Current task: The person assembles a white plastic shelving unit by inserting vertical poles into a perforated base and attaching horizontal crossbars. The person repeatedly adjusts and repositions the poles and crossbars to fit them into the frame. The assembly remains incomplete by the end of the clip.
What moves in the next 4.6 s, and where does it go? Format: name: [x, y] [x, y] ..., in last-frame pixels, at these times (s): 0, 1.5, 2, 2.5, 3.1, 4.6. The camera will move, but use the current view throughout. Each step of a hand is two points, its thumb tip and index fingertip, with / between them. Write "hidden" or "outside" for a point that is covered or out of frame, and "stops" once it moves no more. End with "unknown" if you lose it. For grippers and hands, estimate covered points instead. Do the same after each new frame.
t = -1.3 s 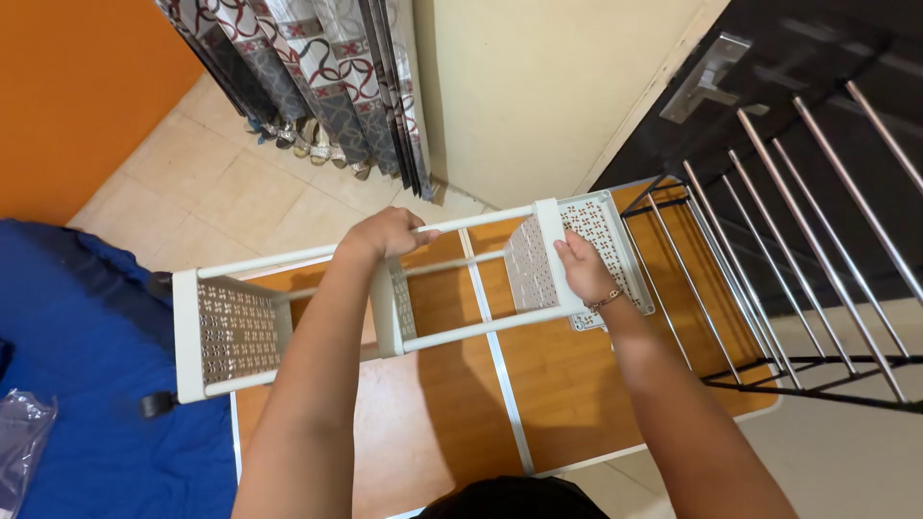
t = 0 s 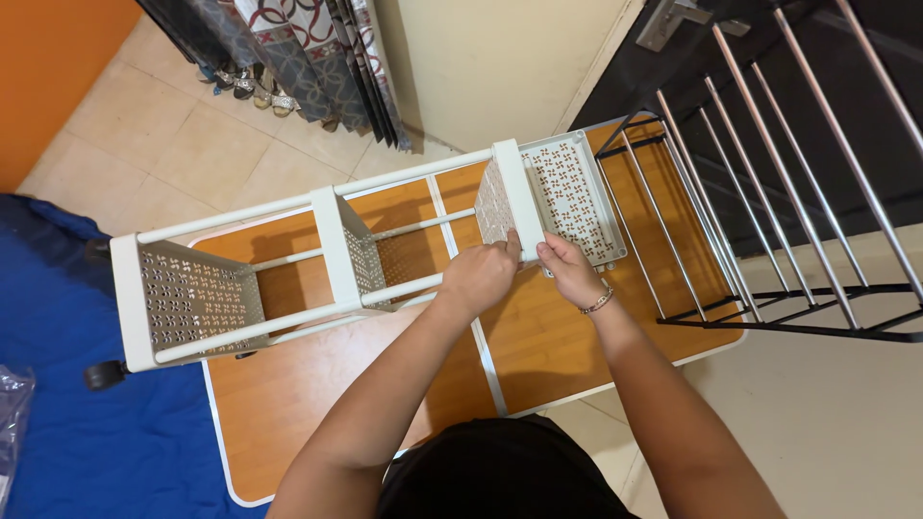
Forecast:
white wheeled shelving frame: [343, 259] [337, 267] [353, 323] [364, 299] [360, 291] [356, 274]
white perforated shelf tray: [506, 206] [526, 218] [530, 277] [513, 254] [513, 250] [499, 232]
white plastic pole: hidden [462, 356] [462, 356] [462, 356] [462, 356] [436, 327]
white plastic pole: [430, 284] [418, 177] stops
left hand: [518, 261]/[510, 232] [366, 293]/[370, 274] [360, 261]/[366, 244] [359, 216]/[369, 206] [419, 270]/[387, 231] [516, 316]/[505, 287]
right hand: [540, 246]/[524, 239] [551, 269]/[545, 274] [550, 255]/[542, 253] [515, 213]/[511, 218] [530, 267]/[533, 272] [529, 295]/[520, 298]

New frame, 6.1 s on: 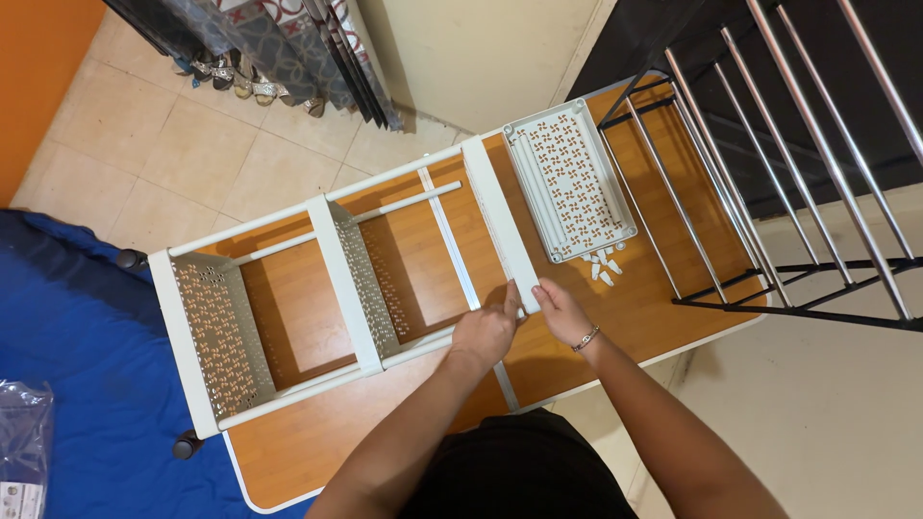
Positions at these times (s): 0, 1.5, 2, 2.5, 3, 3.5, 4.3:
white perforated shelf tray: [500, 226] [541, 194] [557, 191] [530, 206] [493, 230] [482, 230] [483, 229]
white plastic pole: [436, 345] [513, 269] stops
left hand: [522, 321]/[510, 281] [509, 235]/[507, 211] [537, 238]/[529, 220] [507, 254]/[493, 237] [469, 274]/[456, 256] stops
right hand: [534, 290]/[527, 296] [605, 238]/[605, 230] [621, 229]/[623, 220] [625, 228]/[633, 217] [623, 235]/[634, 227] [636, 237]/[639, 229] [643, 234]/[641, 229]

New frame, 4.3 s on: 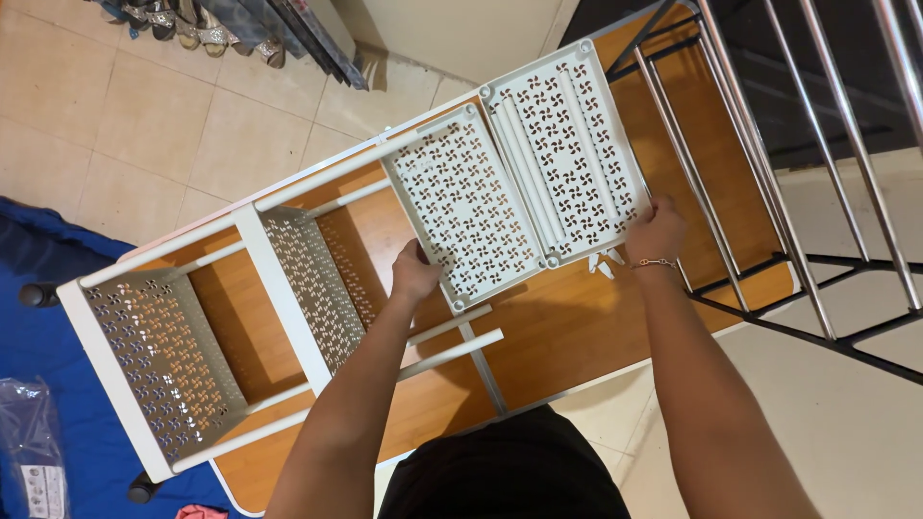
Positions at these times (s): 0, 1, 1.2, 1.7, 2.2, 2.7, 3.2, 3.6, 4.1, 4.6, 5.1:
white perforated shelf tray: [461, 209] [512, 180] [527, 172] [529, 169] hidden hidden hidden hidden hidden hidden hidden
white perforated tray holding poles: [567, 153] [550, 162] [542, 163] [539, 160] [531, 167] [534, 166] [537, 168] [541, 169] [541, 173] [540, 165] [541, 160]
left hand: [442, 264]/[430, 244] [500, 232]/[485, 206] [504, 228]/[495, 201] [507, 205]/[496, 204] [509, 214]/[497, 207] [505, 213]/[496, 203] [508, 217]/[500, 203] [507, 218]/[499, 202] [504, 218]/[498, 201] [504, 211]/[498, 201] [507, 207]/[501, 205]
right hand: [651, 210]/[649, 203] [637, 209]/[638, 205] [630, 210]/[630, 209] [623, 213]/[622, 210] [619, 206]/[619, 205] [605, 203]/[615, 203] [611, 168]/[598, 150] [620, 158]/[604, 141] [624, 206]/[616, 173] [635, 244]/[636, 218] [638, 250]/[651, 222]

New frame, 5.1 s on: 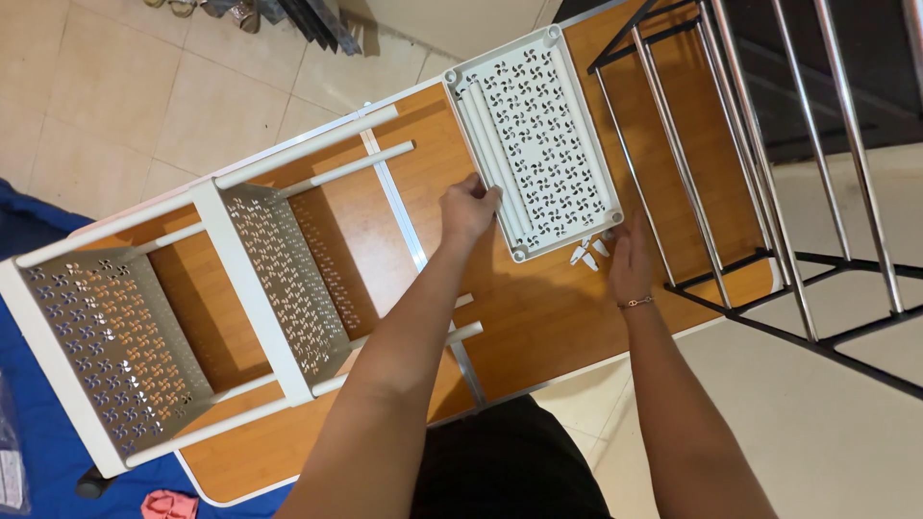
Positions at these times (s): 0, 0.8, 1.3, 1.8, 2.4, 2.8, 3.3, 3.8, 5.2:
white wheeled shelving frame: [260, 293] [260, 293] [260, 293] [273, 294] [262, 277] [262, 274] [254, 273] [267, 272] [234, 288]
white plastic pole: [450, 337] [450, 337] [450, 337] [418, 342] [412, 310] [415, 315] [417, 315] [426, 308] [463, 234]
left hand: [496, 190]/[491, 188] [502, 188]/[493, 190] [414, 265]/[388, 229] [357, 388]/[340, 361] [350, 353]/[330, 353] [349, 353]/[329, 357] [341, 361]/[330, 353] [363, 348]/[358, 339] [361, 204]/[347, 190]
right hand: [624, 238]/[638, 211] [622, 227]/[627, 204] [524, 281]/[523, 245] [429, 345]/[419, 332] [435, 304]/[431, 296] [437, 314]/[435, 307] [441, 315]/[436, 305] [448, 309]/[442, 297] [516, 255]/[513, 240]

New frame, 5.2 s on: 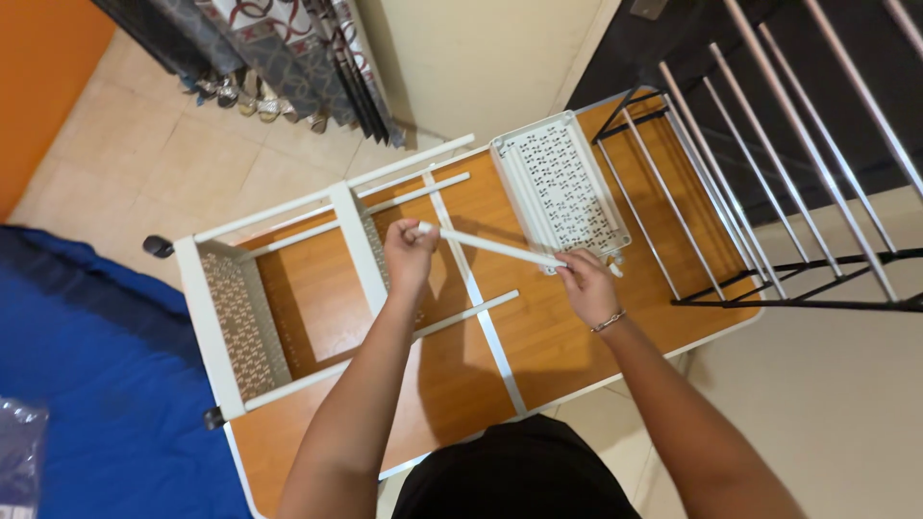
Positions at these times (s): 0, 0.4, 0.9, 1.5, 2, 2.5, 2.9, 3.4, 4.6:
white wheeled shelving frame: [335, 288] [335, 288] [335, 288] [335, 288] [335, 288] [335, 288] [335, 288] [317, 309] [312, 309]
white plastic pole: [516, 252] [548, 212] [551, 219] [545, 221] [544, 223] hidden hidden hidden hidden
white plastic pole: [411, 161] [411, 161] [411, 161] [411, 161] [411, 161] [411, 161] [411, 161] [407, 178] [414, 181]
left hand: [436, 230]/[426, 221] [513, 192]/[507, 151] [534, 182]/[521, 158] [538, 178]/[521, 154] [533, 177]/[521, 149] [412, 201]/[388, 158] [384, 199]/[367, 174] [386, 198]/[380, 202] [387, 203]/[384, 203]
right hand: [559, 267]/[557, 254] [579, 266]/[583, 255] [571, 266]/[577, 259] [561, 267]/[568, 260] [568, 263]/[577, 255] [488, 219]/[484, 175] [457, 180]/[441, 156] [441, 181]/[438, 171] [447, 180]/[440, 178]

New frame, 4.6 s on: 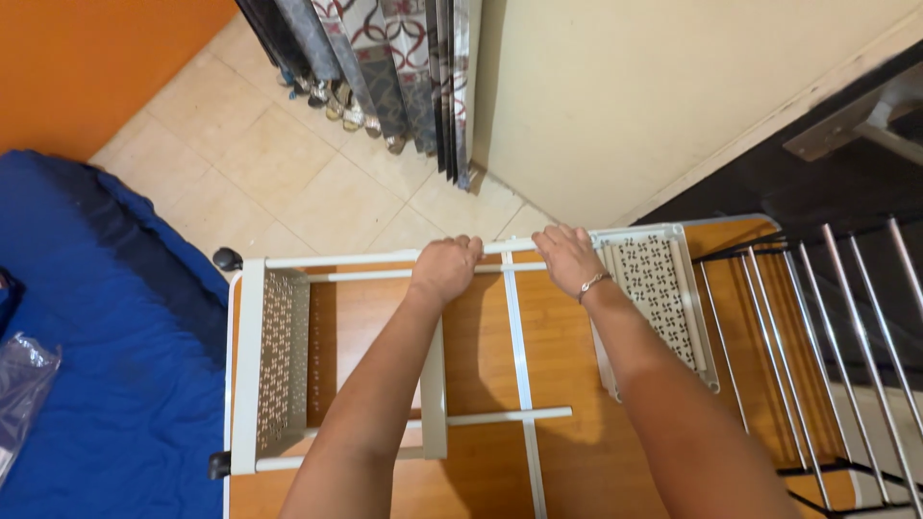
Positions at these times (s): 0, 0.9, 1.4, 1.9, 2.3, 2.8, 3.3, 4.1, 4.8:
white wheeled shelving frame: [372, 350] [374, 345] [373, 342] [386, 335] [386, 335] [386, 335] [386, 335] [392, 326] [368, 350]
white plastic pole: [513, 245] [522, 252] [532, 254] [587, 246] [639, 280] [628, 295] [633, 307] hidden hidden
left hand: [474, 256]/[470, 254] [481, 257]/[474, 255] [488, 257]/[476, 255] [530, 217]/[526, 202] [619, 229]/[610, 207] [628, 256]/[620, 227] [640, 270]/[627, 217] [463, 437]/[465, 383] [461, 312]/[439, 267]
right hand: [541, 248]/[535, 243] [550, 258]/[546, 251] [556, 261]/[551, 249] [639, 285]/[640, 266] [652, 340]/[663, 327] [633, 349]/[641, 341] [635, 353]/[650, 332] [555, 407]/[540, 390] [594, 386]/[587, 373]

